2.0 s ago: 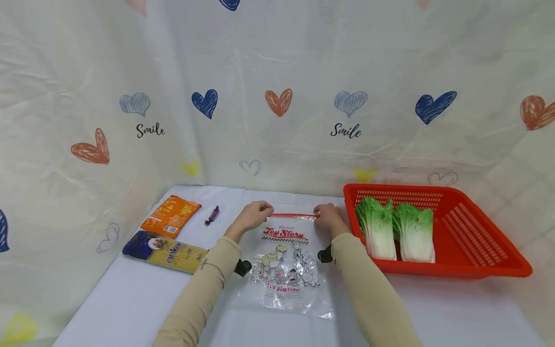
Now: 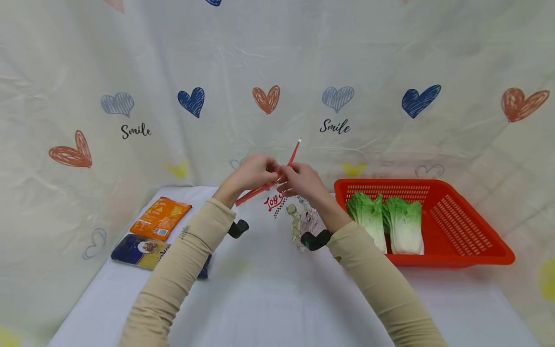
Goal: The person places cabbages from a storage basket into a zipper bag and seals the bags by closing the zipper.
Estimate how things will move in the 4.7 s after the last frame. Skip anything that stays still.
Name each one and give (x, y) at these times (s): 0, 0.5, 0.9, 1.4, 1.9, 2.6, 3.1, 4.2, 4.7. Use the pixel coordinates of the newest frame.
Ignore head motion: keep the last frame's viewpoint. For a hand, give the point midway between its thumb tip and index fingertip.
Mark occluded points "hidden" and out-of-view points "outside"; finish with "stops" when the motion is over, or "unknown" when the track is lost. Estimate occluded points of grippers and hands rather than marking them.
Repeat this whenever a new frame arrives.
clear Toy Story zipper bag: (293, 212) (284, 169) (291, 198) (293, 195) (296, 210) (290, 202) (291, 206) stops
left hand: (285, 175) (274, 141) (279, 181) (282, 171) (292, 194) (288, 186) (292, 191) stops
right hand: (287, 170) (288, 159) (315, 200) (317, 201) unknown

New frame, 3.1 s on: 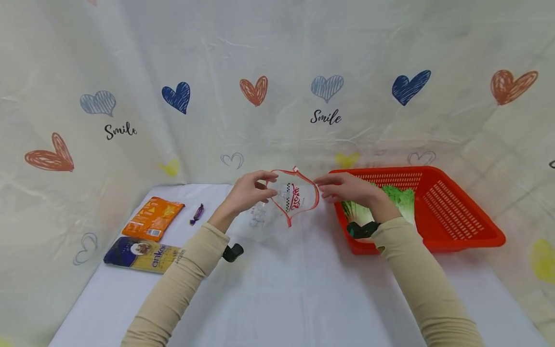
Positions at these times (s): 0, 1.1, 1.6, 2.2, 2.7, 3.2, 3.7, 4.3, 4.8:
clear Toy Story zipper bag: (284, 200) (282, 201) (281, 203) (280, 204) (281, 205) (278, 205) (275, 206) (259, 216) (269, 202)
green and white napa cabbage: (359, 212) (359, 212) (359, 212) (354, 210) (356, 211) (357, 208) (351, 173) (304, 192) (300, 210)
left hand: (285, 186) (284, 186) (284, 186) (284, 188) (286, 188) (282, 188) (279, 185) (276, 178) (275, 177)
right hand: (326, 187) (363, 205) (361, 210) (364, 203) (364, 218) (359, 213) (366, 178) (335, 196) (320, 216)

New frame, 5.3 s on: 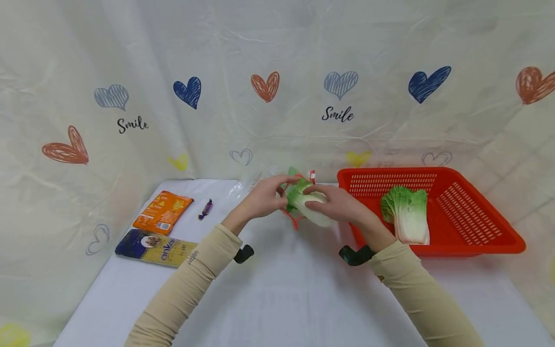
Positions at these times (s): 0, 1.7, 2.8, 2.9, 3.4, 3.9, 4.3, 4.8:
green and white napa cabbage: (306, 200) (269, 173) (267, 190) stops
left hand: (298, 189) (316, 205) (304, 193) stops
right hand: (312, 199) (298, 176) (292, 204) (293, 201) (366, 180) (421, 193) (418, 207) (414, 211)

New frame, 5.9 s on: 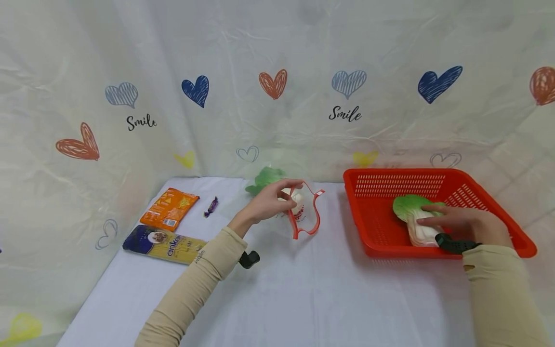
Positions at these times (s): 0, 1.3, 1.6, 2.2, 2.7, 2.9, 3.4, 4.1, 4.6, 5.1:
clear Toy Story zipper bag: (283, 195) (284, 200) (284, 202) (277, 202) (276, 203) (273, 201) (275, 195) (277, 202) (280, 193) (296, 193)
green and white napa cabbage: (277, 189) (285, 195) (286, 198) (282, 197) hidden hidden hidden (274, 181) (278, 177) (297, 171)
green and white napa cabbage: (420, 220) (357, 190) (337, 205) (325, 212) (321, 212) (308, 218) (312, 211) (294, 219) (303, 207) (302, 201)
left hand: (307, 194) (297, 183) (297, 182) (294, 185) (289, 178) (288, 180) (292, 186) (302, 193) (305, 192) (299, 188)
right hand: (431, 213) (382, 187) (360, 206) (338, 217) (349, 214) (335, 219) (327, 211) (303, 229) (323, 196) (310, 202)

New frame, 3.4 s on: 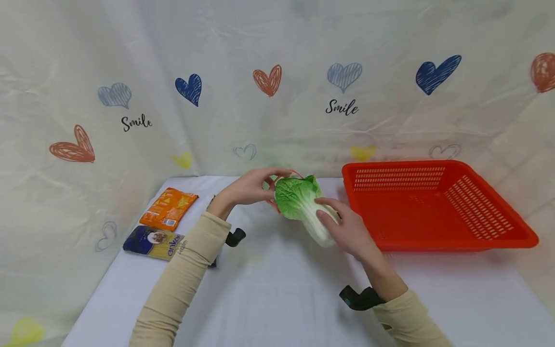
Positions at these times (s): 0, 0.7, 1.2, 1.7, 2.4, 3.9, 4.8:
clear Toy Story zipper bag: (272, 193) (274, 199) (277, 190) (293, 190) (283, 194) (278, 192) (279, 198)
green and white napa cabbage: hidden (271, 179) (275, 175) (294, 168) (282, 173) (284, 175) (293, 195)
green and white napa cabbage: (308, 208) (290, 217) (300, 204) (299, 199) (288, 209) (274, 200) (265, 201)
left hand: (290, 184) (300, 190) (303, 189) (296, 184) (298, 186) (305, 194) (277, 165)
right hand: (325, 207) (301, 226) (321, 192) (308, 199) (295, 216) (297, 209) (319, 175)

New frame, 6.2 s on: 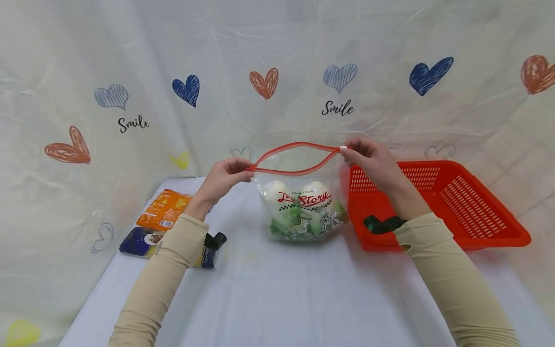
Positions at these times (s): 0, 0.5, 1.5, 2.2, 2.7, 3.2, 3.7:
clear Toy Story zipper bag: (301, 198) (295, 190) (295, 197) (299, 198) (297, 197) (310, 194) (309, 189)
green and white napa cabbage: (318, 205) (311, 196) (310, 205) (314, 207) (312, 207) (325, 204) (322, 197)
green and white napa cabbage: (281, 205) (274, 192) (274, 202) (281, 209) (279, 208) (289, 199) (284, 191)
left hand: (260, 169) (249, 155) (314, 145) (345, 161) (335, 161) (275, 157) (263, 152)
right hand: (349, 150) (360, 151) (352, 157) (351, 159) (353, 159) (382, 155) (385, 155)

